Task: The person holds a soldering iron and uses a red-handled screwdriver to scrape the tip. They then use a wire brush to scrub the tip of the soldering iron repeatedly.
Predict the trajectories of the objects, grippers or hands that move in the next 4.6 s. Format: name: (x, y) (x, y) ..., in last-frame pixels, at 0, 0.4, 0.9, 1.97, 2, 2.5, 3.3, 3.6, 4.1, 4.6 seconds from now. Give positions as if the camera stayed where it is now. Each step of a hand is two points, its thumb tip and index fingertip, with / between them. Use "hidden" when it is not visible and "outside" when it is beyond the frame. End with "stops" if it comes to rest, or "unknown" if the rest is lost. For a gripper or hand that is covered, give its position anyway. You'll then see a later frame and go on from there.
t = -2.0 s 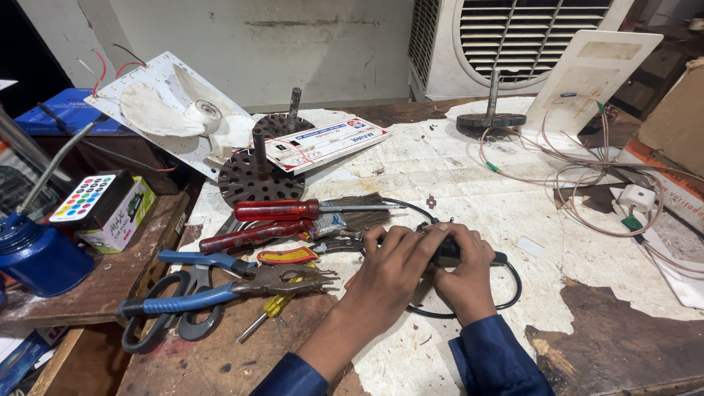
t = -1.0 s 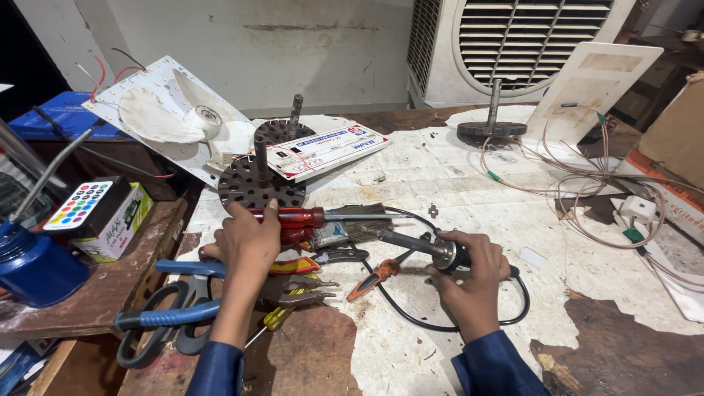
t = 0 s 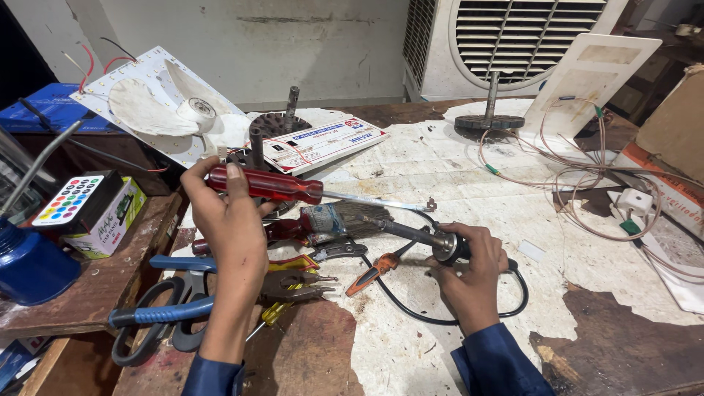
red-handled screwdriver: (303, 190) (301, 195) (303, 201) (310, 193) (311, 193) (321, 191) (322, 188) (321, 189) (316, 193) (314, 198)
left hand: (232, 168)/(223, 160) (226, 167)/(218, 160) (231, 173)/(223, 167) (236, 160)/(230, 147) (237, 158)/(230, 142) (234, 166)/(231, 150) (243, 167)/(238, 148) (238, 164)/(228, 145) (234, 169)/(227, 154) (239, 177)/(224, 161)

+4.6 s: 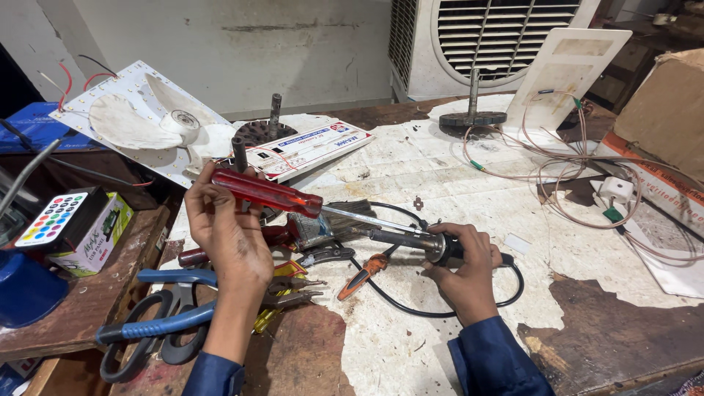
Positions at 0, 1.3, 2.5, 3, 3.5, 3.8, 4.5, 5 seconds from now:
left hand: (226, 184)/(210, 169) (227, 186)/(212, 161) (232, 179)/(216, 153) stops

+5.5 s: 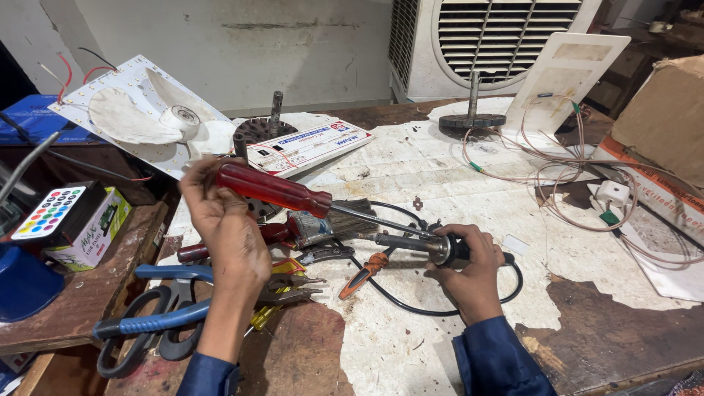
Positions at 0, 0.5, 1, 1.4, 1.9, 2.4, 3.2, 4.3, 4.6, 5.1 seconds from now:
left hand: (234, 178)/(215, 156) (219, 175)/(219, 157) (217, 179)/(214, 149) (225, 180)/(216, 159) (213, 176)/(215, 152) (234, 182)/(205, 159) (222, 182)/(211, 159) (226, 186)/(220, 175) (227, 182)/(223, 169) (244, 186)/(224, 158)

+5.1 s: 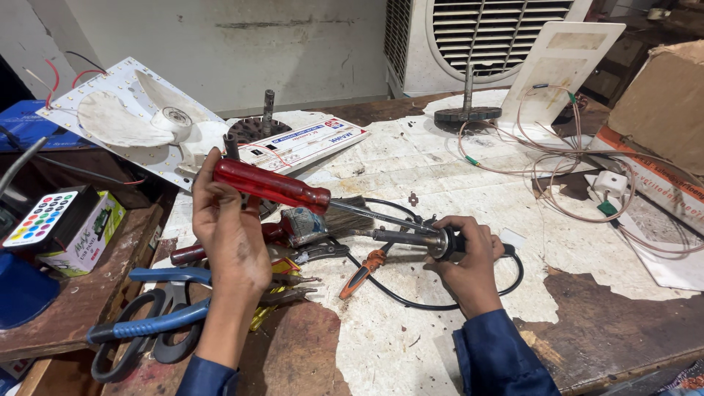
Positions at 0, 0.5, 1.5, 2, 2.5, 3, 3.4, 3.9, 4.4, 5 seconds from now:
red-handled screwdriver: (309, 197) (309, 196) (314, 198) (318, 197) (317, 196) (319, 197) (318, 194) (317, 200) (316, 199) (257, 199)
black-handled soldering iron with cord: (440, 243) (442, 243) (444, 241) (449, 240) (444, 241) (447, 241) (447, 241) (446, 242) (446, 234) (425, 233)
left hand: (236, 185)/(215, 157) (231, 182)/(220, 158) (236, 182)/(222, 160) (229, 179)/(217, 166) (231, 179)/(226, 157) (233, 179)/(224, 153) (238, 178)/(230, 155) (230, 178)/(228, 161) (242, 179)/(234, 158) (152, 193)/(145, 180)
right hand: (423, 264)/(437, 229) (424, 265)/(440, 230) (426, 261)/(442, 227) (427, 261)/(445, 226) (428, 261)/(442, 226) (429, 262)/(444, 228) (427, 262)/(444, 227) (427, 264)/(445, 228) (429, 257)/(443, 221) (414, 257)/(422, 204)

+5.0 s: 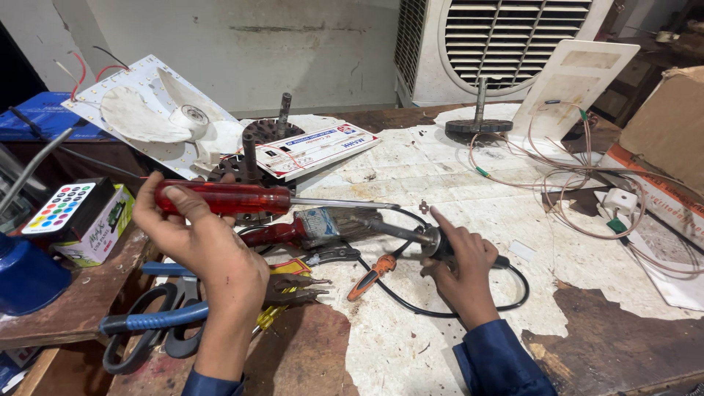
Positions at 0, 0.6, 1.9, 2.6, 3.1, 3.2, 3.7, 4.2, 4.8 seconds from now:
red-handled screwdriver: (269, 200) (284, 206) (293, 210) (296, 198) (296, 198) (297, 198) (300, 194) (296, 197) (295, 199)
black-handled soldering iron with cord: (432, 242) (425, 238) (425, 244) (422, 247) (422, 251) stops
left hand: (169, 190)/(162, 177) (195, 187)/(187, 173) (210, 183)/(208, 180) (215, 170)/(198, 145) (209, 170)/(211, 146) (205, 168)/(211, 145) (206, 165)/(211, 142) (202, 169)/(210, 149) (202, 172)/(209, 154)
right hand: (420, 266)/(431, 213) (429, 257)/(430, 216) (434, 259)/(426, 229) (434, 265)/(422, 232) (434, 268)/(421, 235) (435, 269)/(423, 236) (434, 268)/(423, 235) (430, 269)/(420, 237) (428, 270)/(418, 238)

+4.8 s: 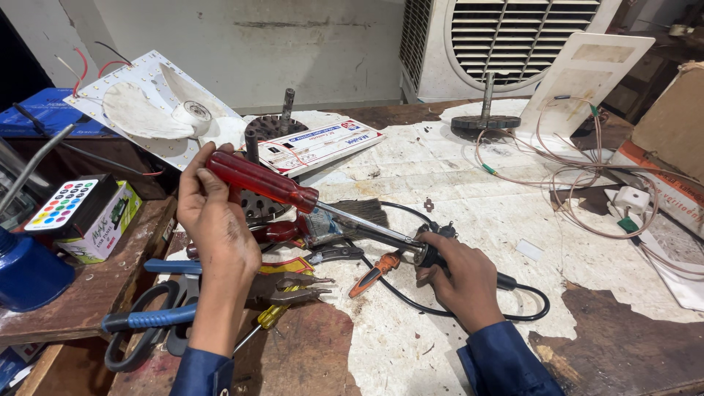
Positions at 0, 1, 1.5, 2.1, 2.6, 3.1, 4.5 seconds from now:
left hand: (204, 167)/(211, 149) (207, 164)/(212, 148) (209, 162)/(212, 147) (213, 163)/(217, 148) (222, 170)/(212, 155) (232, 165)/(217, 150) (224, 163)/(220, 143)
right hand: (432, 269)/(423, 237) (431, 267)/(435, 239) (431, 266)/(439, 242) (431, 266)/(438, 244) (435, 263)/(442, 240) (422, 274)/(437, 246) (423, 269)/(436, 238)

